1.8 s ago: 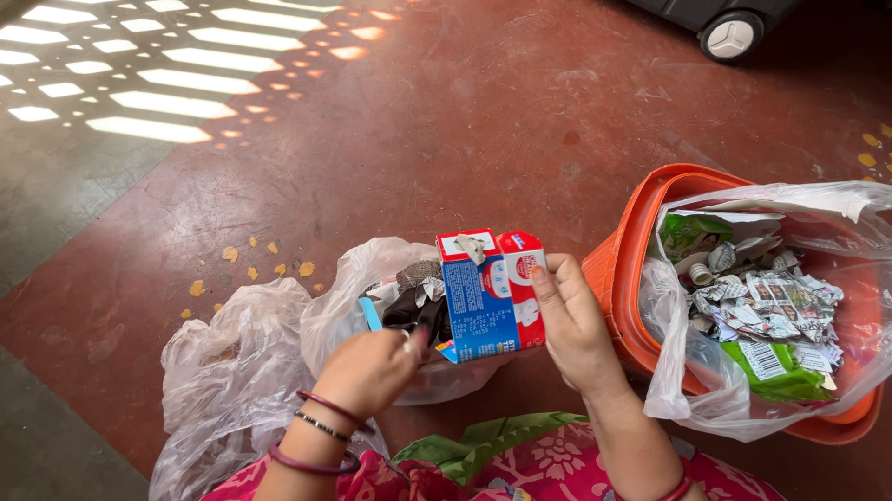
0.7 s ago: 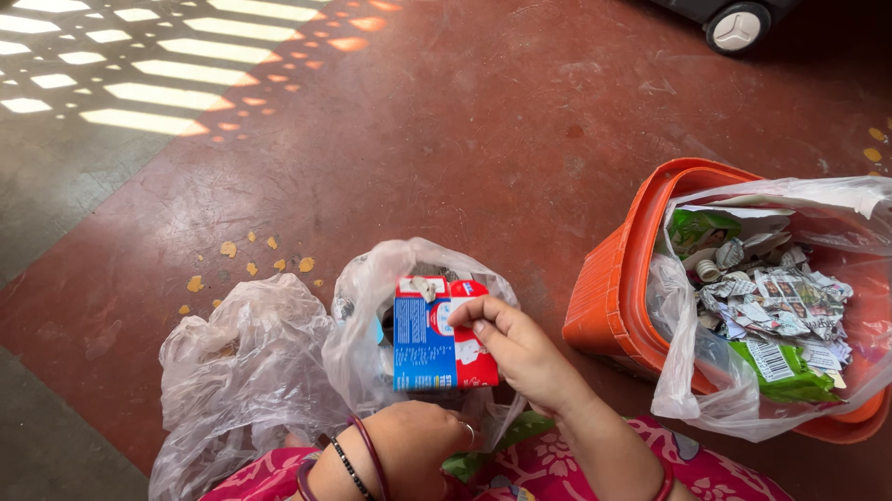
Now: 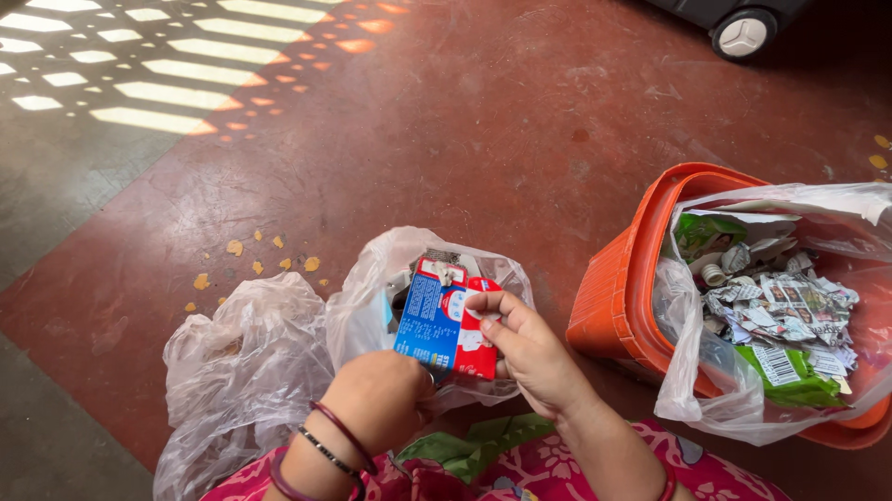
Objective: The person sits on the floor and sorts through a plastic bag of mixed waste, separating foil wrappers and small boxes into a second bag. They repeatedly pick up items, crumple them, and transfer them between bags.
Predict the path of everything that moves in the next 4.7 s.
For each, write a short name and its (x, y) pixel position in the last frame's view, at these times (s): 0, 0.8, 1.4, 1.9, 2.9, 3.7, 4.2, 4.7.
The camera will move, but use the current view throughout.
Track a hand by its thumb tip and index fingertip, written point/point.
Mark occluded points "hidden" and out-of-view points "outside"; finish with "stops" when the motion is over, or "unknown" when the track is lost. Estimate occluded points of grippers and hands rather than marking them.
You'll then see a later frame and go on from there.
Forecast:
blue and red carton: (446, 320) (439, 312) (461, 304) (468, 298) (493, 272) stops
translucent plastic bag of sorted waste: (415, 320) (416, 309) (424, 309) (437, 305) (431, 319) (448, 309) stops
large bunch of crumpled printed scraps: (789, 306) (789, 306) (789, 306) (789, 306) (789, 306) (789, 306) (856, 284) (709, 308)
left hand: (423, 413)/(420, 411) (431, 362)/(444, 352) (438, 349)/(441, 302) (455, 369)/(479, 312) (415, 357)/(397, 276) (470, 328)/(475, 294) (468, 325)/(474, 297) (478, 329)/(473, 296)
right hand: (486, 321)/(471, 309) (470, 323)/(472, 291) (539, 299)/(514, 272) (522, 322)/(490, 285) (536, 305)/(551, 243) (753, 337)/(835, 282) outside/(888, 287) (747, 306)/(722, 272)

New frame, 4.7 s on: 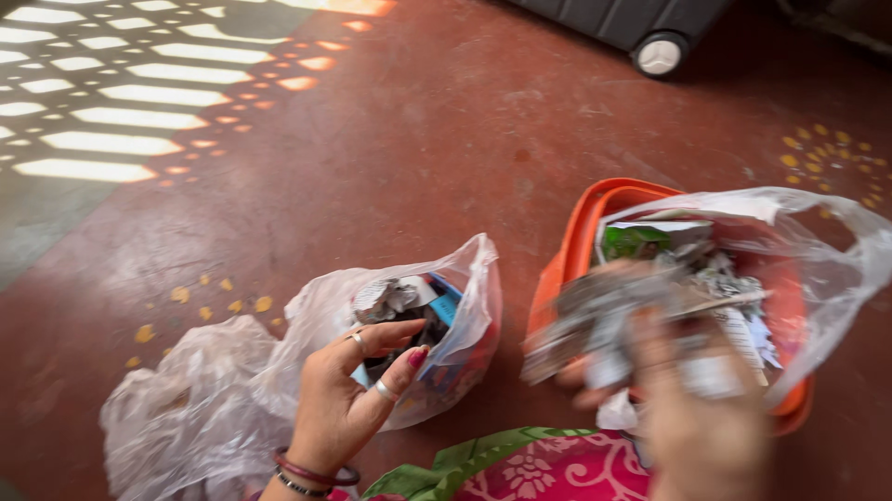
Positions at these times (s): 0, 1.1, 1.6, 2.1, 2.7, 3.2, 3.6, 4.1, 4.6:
large bunch of crumpled printed scraps: (620, 320) (462, 306) (444, 314) (431, 330) (439, 319) (435, 328) (460, 306) (402, 343) (397, 313)
left hand: (418, 357)/(414, 324) (401, 366)/(395, 343) (446, 423)/(448, 406) (401, 350)/(401, 329) (402, 352)/(390, 306) (400, 358)/(404, 340) (351, 348)/(355, 330) (385, 349)/(389, 329) (369, 360)/(387, 305)
right hand: (645, 317)/(626, 286) (470, 300)/(443, 290) (454, 313)/(430, 298) (446, 319)/(409, 318) (465, 306)/(429, 301) (462, 310)/(428, 306) (482, 299)/(452, 295) (427, 335)/(395, 335) (462, 305)/(435, 294)

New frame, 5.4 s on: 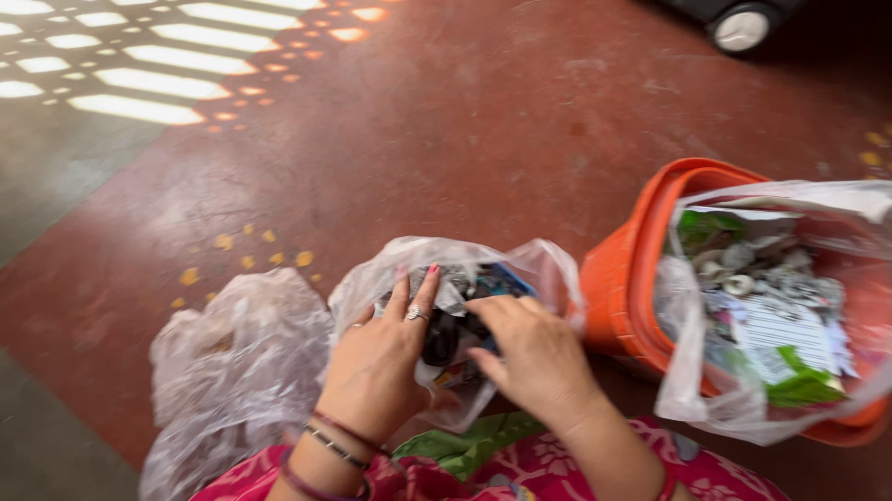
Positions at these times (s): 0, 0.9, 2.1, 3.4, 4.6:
green wrapper with barcode: (800, 379) (800, 359) (423, 369) (490, 307) (482, 327)
pink and black wrapper: hidden hidden (425, 280) (429, 312) (452, 293)
left hand: (447, 409)/(432, 256) (505, 352)/(505, 274) (436, 331)/(436, 313) (422, 306)/(402, 259) (460, 378)/(466, 348)
right hand: (471, 356)/(471, 305) (827, 378)/(844, 343) (449, 382)/(430, 377) (450, 353)/(441, 324) (460, 379)/(477, 291)

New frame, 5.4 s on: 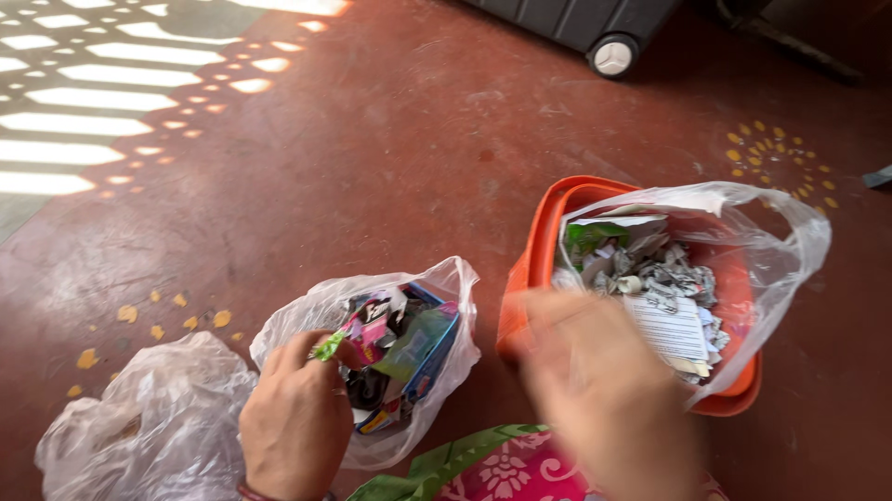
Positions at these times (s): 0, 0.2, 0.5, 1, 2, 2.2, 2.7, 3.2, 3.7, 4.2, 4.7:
pink and black wrapper: (369, 334) (369, 334) (369, 334) (369, 334) (352, 337) (350, 339) (347, 328) stops
small white ribbed cap: (629, 285) (629, 285) (629, 285) (616, 291) (428, 322) (396, 338) hidden hidden hidden hidden hidden
crumpled printed foil scrap: hidden hidden hidden hidden hidden hidden hidden (635, 277) (630, 280) (651, 264) (599, 272)
small crumpled newspaper scrap: hidden hidden hidden hidden hidden hidden hidden hidden hidden (632, 302) (461, 234)
left hand: (332, 377)/(352, 361) (339, 365)/(346, 346) (350, 378)/(388, 334) (387, 381)/(410, 351) (391, 426)/(395, 377) (393, 421)/(397, 374) (393, 412)/(399, 360) (402, 366)/(397, 327) (424, 383)/(435, 351) (421, 388)/(434, 354) (414, 383)/(419, 340)
right hand: (536, 350)/(531, 314) (639, 286)/(643, 262) (602, 307)/(607, 269) (605, 301)/(607, 270) (417, 332)/(434, 302) (395, 349)/(410, 319) (399, 357)/(384, 336) (656, 287)/(662, 257) (615, 298)/(631, 255) (668, 259)/(676, 246) (650, 285)/(668, 270)

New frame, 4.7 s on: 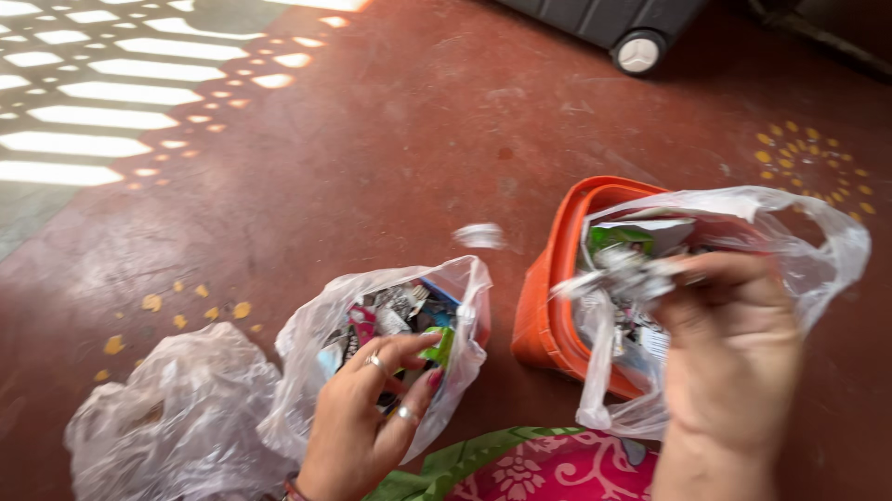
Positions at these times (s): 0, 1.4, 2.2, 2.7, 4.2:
crumpled printed foil scrap: (617, 278) (402, 320) (407, 321) (401, 309) (401, 309)
small crumpled newspaper scrap: (478, 237) (154, 328) (154, 328) (154, 328) hidden
left hand: (428, 383)/(434, 341) (353, 330)/(376, 310) (369, 348)/(372, 312) (335, 325)/(341, 291) (268, 315)/(307, 282)
right hand: (671, 293)/(690, 279) (437, 326)/(432, 310) (401, 351)/(404, 330) (387, 349)/(364, 339) (407, 406)/(414, 346)

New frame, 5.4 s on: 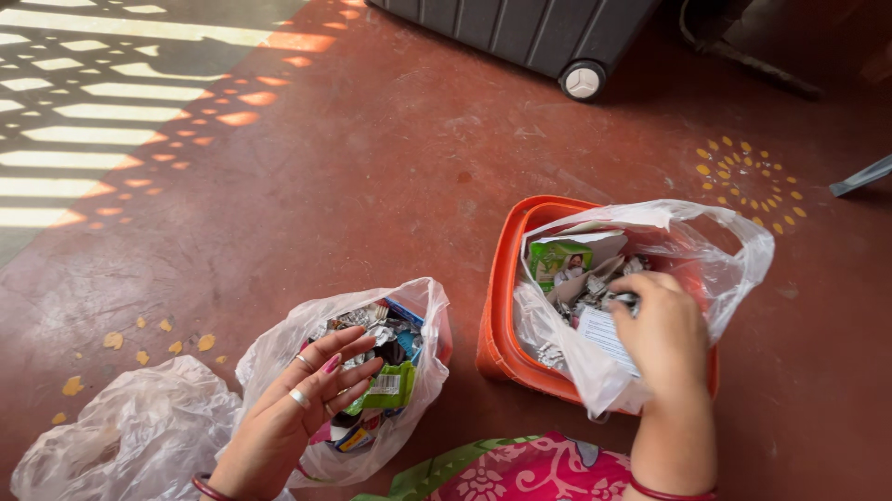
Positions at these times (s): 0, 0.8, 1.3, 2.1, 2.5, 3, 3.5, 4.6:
crumpled silvery wrapper: (622, 299) (642, 269) (372, 356) (391, 351) (361, 347) (369, 355) stops
left hand: (327, 363)/(360, 330) (317, 371)/(354, 334) (341, 385)/(346, 346) (334, 381)/(340, 345) (300, 363)/(311, 342) (344, 390)/(339, 348) (311, 395)/(323, 347) (330, 391)/(357, 365)
right hand: (609, 302)/(616, 281) (665, 292)/(686, 275) (374, 371)/(369, 348) (383, 365)/(378, 346) (406, 340)/(404, 329) (411, 350)/(396, 313) (342, 401)/(359, 324) (579, 332)/(590, 305)

